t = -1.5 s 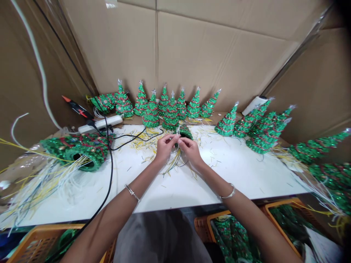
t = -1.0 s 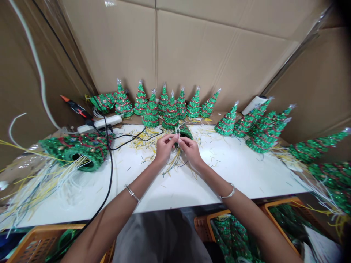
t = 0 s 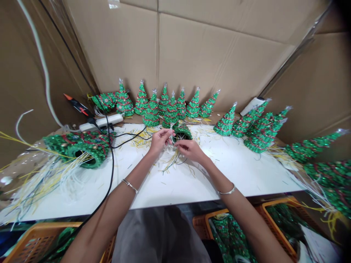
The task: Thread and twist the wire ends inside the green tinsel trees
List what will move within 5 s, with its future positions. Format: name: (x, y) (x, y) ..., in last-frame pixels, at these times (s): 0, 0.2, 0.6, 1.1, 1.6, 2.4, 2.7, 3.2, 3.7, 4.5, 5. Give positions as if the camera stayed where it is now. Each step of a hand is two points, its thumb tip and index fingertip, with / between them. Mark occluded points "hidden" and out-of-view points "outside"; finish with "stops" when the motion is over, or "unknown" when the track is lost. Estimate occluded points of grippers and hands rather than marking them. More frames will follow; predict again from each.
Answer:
right hand: (178, 147)/(174, 148) (174, 151)/(171, 152) (175, 147)/(173, 149) (182, 136)/(180, 137) (178, 137)/(177, 137) (177, 138)/(174, 138) (174, 150)/(172, 152) (179, 152)/(177, 154) (178, 151)/(178, 152) (180, 137)/(179, 136) (175, 138)/(174, 138)

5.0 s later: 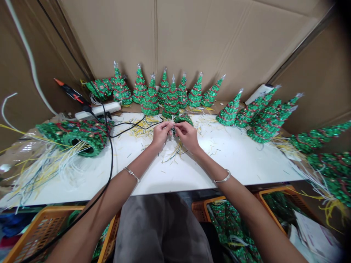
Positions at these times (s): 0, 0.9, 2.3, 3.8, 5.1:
right hand: (175, 127)/(174, 127) (176, 127)/(175, 129) (172, 139)/(172, 139) (177, 130)/(174, 126) (179, 144)/(179, 148)

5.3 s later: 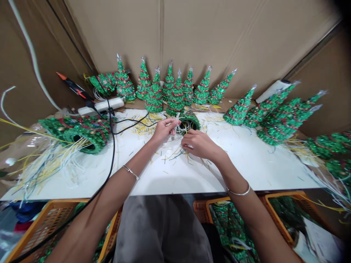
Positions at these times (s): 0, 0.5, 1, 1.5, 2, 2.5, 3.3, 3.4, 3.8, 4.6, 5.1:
right hand: (184, 145)/(186, 149) (182, 144)/(183, 147) (178, 144)/(180, 146) (181, 133)/(181, 134) (183, 124)/(182, 124) (182, 128)/(180, 124) (180, 128)/(179, 127) (181, 127)/(181, 127) (180, 126)/(177, 129) (182, 128)/(180, 129) (188, 146)/(185, 147)

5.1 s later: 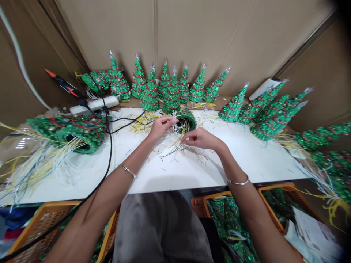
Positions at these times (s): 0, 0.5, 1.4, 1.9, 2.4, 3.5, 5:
right hand: (184, 143)/(181, 144) (187, 143)/(183, 142) (183, 136)/(181, 137) (182, 136)/(180, 137) (183, 135)/(180, 136) (181, 137)/(180, 139) (186, 139)/(184, 141)

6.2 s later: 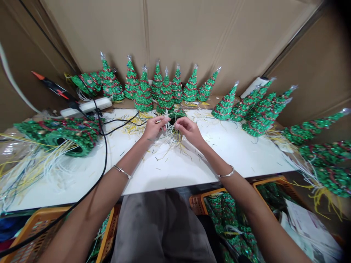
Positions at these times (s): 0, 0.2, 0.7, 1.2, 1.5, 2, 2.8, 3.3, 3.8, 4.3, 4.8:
left hand: (171, 118)/(170, 120) (171, 119)/(170, 121) (171, 119)/(170, 121) (173, 120)/(172, 121) (172, 120)/(171, 122) (172, 120)/(171, 122) (174, 119)/(171, 122) (175, 121)/(173, 124) (174, 121)/(172, 123) (175, 124)/(174, 125) (175, 124)/(173, 126)
right hand: (176, 125)/(175, 125) (175, 124)/(175, 126) (173, 125)/(171, 123) (172, 124)/(171, 125) (177, 122)/(175, 122) (174, 123)/(174, 123) (174, 127)/(171, 124) (176, 127)/(172, 125) (177, 122)/(175, 123) (171, 127)/(170, 132) (172, 127)/(170, 131)

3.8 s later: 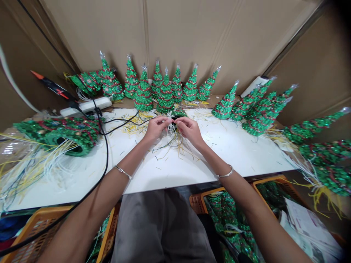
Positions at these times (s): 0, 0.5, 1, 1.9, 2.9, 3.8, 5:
right hand: (177, 121)/(175, 123) (171, 126)/(169, 131) (172, 126)/(170, 130) (189, 132)/(187, 135) (184, 126)/(179, 129) (171, 123)/(172, 120) (172, 123)/(172, 122)

